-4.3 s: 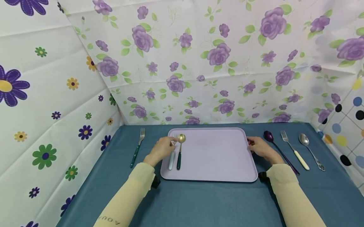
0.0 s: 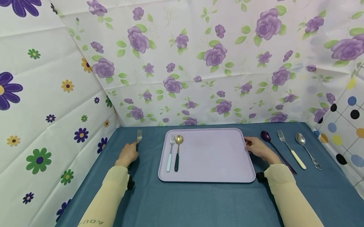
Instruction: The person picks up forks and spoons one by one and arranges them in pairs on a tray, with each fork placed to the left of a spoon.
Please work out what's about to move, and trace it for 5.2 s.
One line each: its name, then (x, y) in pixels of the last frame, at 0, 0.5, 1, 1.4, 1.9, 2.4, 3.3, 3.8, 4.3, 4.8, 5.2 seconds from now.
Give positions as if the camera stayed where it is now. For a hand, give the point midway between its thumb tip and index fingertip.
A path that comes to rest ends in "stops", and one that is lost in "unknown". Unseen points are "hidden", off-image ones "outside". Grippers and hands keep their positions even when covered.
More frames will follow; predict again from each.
green-handled fork: (135, 149) (135, 149) (134, 149) (135, 147) (139, 145) (147, 142) (155, 141) (159, 141) (162, 141) (170, 142) (175, 144)
left hand: (136, 146) (136, 147) (135, 147) (136, 145) (141, 141) (148, 139) (157, 138) (160, 138) (163, 138) (171, 138) (175, 139)

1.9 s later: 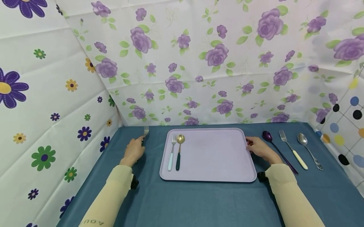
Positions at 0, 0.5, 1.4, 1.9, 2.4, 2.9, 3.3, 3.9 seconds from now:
green-handled fork: (141, 144) (148, 141) (157, 140) (160, 140) (163, 140) (171, 141) (176, 143) (184, 144)
left hand: (143, 140) (150, 138) (159, 138) (162, 138) (165, 138) (173, 137) (176, 139) (184, 141)

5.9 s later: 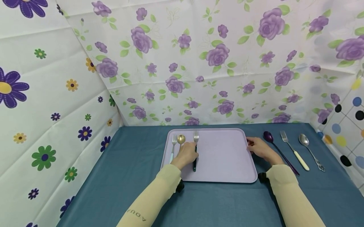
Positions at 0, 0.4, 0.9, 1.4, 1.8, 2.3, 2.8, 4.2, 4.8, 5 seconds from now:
left hand: (194, 151) (195, 151) (195, 152) (195, 152) (195, 152) (195, 151) (187, 141) (166, 139) stops

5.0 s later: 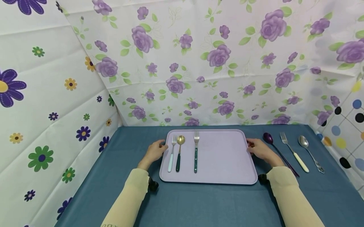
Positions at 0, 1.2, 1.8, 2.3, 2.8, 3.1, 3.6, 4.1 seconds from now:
right hand: (242, 144) (243, 143) (245, 143) (263, 137) (270, 141) (270, 142) (270, 145) (269, 145)

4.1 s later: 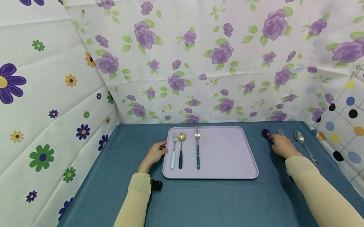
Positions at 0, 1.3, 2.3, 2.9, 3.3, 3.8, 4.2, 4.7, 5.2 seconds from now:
purple spoon: (279, 149) (272, 149) (260, 147) (252, 146) (249, 147) (238, 147) (234, 148) (227, 149) (222, 150)
right hand: (268, 141) (261, 136) (249, 134) (242, 133) (238, 133) (228, 135) (224, 135) (217, 136) (214, 138)

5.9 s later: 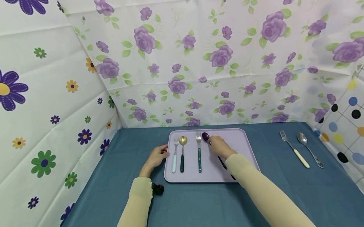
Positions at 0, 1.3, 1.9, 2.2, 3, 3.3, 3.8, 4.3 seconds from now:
purple spoon: (217, 154) (208, 152) stops
right hand: (208, 143) (204, 146) (203, 146) (204, 146) (205, 141) (210, 138) (219, 134) (234, 131)

